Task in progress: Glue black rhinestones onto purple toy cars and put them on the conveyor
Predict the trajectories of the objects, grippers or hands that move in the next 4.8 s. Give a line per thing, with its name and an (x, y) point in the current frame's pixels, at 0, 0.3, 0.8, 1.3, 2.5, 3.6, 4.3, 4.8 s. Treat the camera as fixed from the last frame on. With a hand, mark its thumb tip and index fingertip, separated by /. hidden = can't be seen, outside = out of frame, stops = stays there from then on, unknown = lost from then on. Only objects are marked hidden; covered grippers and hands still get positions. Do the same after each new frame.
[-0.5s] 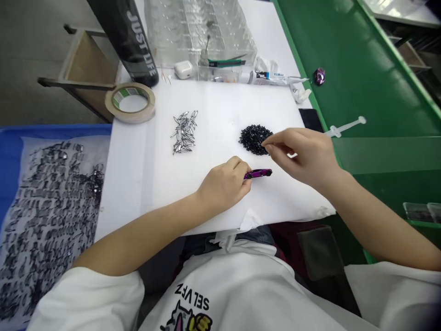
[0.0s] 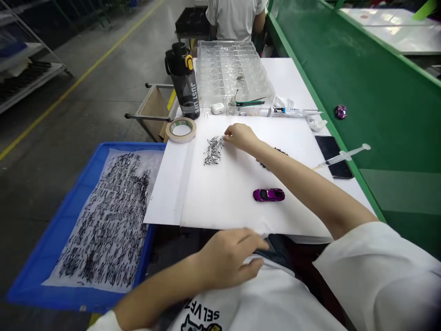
crumpled white tissue: (255, 235) (251, 240) (258, 247) (266, 243) (262, 226) stops
small black-edged window piece: hidden hidden (276, 253) hidden (271, 186) hidden hidden hidden
left hand: (259, 255)/(266, 244) (242, 243)/(241, 234) (260, 243)/(267, 262) (285, 255)/(278, 248) (258, 193)/(259, 184) (260, 189)/(263, 190) (262, 191)/(267, 190) (259, 198)/(264, 189)
right hand: (225, 137)/(226, 137) (231, 134)/(228, 135) (285, 254)/(285, 259) (281, 251)/(277, 249) (282, 185)/(278, 186) (286, 186)/(283, 176) (285, 191)/(280, 179) (274, 200)/(270, 185)

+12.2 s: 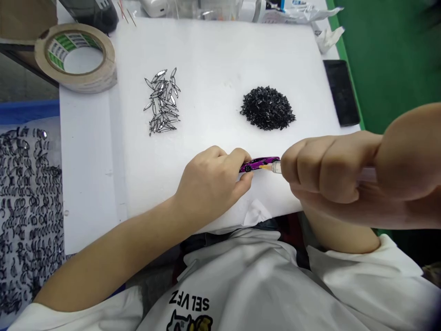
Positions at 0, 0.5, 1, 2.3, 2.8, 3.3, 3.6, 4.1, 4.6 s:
glue syringe: (345, 171) (377, 113) (399, 73) (391, 80) stops

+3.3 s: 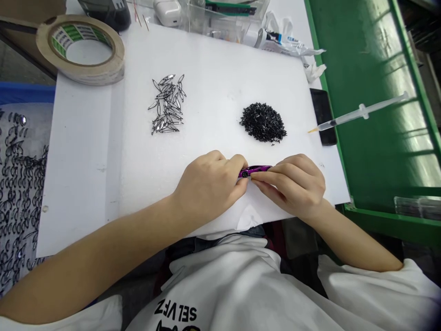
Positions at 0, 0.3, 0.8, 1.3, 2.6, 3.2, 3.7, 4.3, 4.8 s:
purple toy car: (254, 171) (254, 171) (255, 171) (253, 170) (249, 172) (246, 171) (247, 173) (250, 183) (250, 183)
crumpled white tissue: (247, 219) (247, 219) (247, 219) (247, 219) (247, 219) (247, 219) (247, 219) (247, 219) (237, 237)
left hand: (242, 175)/(241, 168) (243, 176)/(241, 169) (243, 176)/(239, 170) (244, 176)/(239, 169) (241, 182)/(242, 172) (244, 182)/(242, 172) (243, 182)/(241, 173) (255, 277)/(255, 264) (228, 240)/(224, 236)
right hand: (254, 177)/(256, 175) (252, 176)/(255, 175) (260, 173)/(267, 173) (253, 176)/(257, 176) (271, 146)/(282, 116) (260, 179)/(260, 179) (262, 180)/(258, 183) (195, 77)/(183, 78) (189, 66)/(183, 72)

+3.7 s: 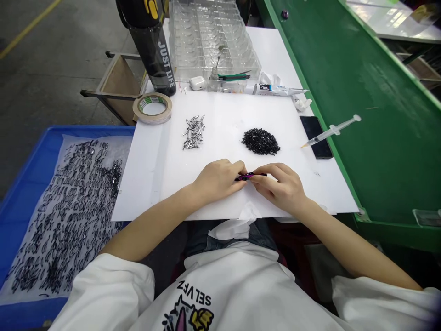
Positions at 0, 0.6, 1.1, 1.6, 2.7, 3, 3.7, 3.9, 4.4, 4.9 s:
purple toy car: (249, 177) (251, 184) (251, 184) (251, 184) (251, 184) (250, 183) (256, 179) (257, 179) (255, 179) (252, 182)
crumpled white tissue: (236, 225) (236, 225) (242, 231) (249, 233) (241, 221) stops
small black-edged window piece: hidden hidden hidden (264, 221) (291, 200) (270, 167) (261, 172) (261, 173) hidden hidden
left hand: (244, 181)/(243, 175) (247, 240)/(249, 235) (234, 232)/(232, 231) (258, 234)/(257, 247) (237, 220)/(239, 218) (242, 189)/(247, 176) (254, 173)/(257, 173) (252, 174)/(256, 173) (241, 181)/(246, 182) (244, 181)/(249, 184)
right hand: (257, 179)/(252, 180) (212, 116)/(205, 117) (209, 111)/(206, 114) (273, 240)/(270, 227) (301, 200)/(298, 202) (279, 167)/(274, 169) (267, 171)/(261, 173) (266, 173)/(261, 174) (274, 169)/(266, 164) (273, 173)/(263, 168)

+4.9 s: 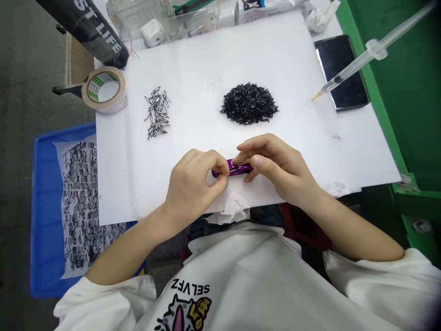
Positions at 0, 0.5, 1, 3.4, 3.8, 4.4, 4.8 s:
crumpled white tissue: (232, 209) (232, 209) (232, 209) (232, 209) (230, 195) (230, 222) (224, 203)
left hand: (220, 171)/(224, 175) (223, 175)/(225, 166) (219, 178)/(223, 162) unknown
right hand: (250, 159)/(239, 151) (239, 174)/(229, 164) (239, 173)/(229, 158) unknown

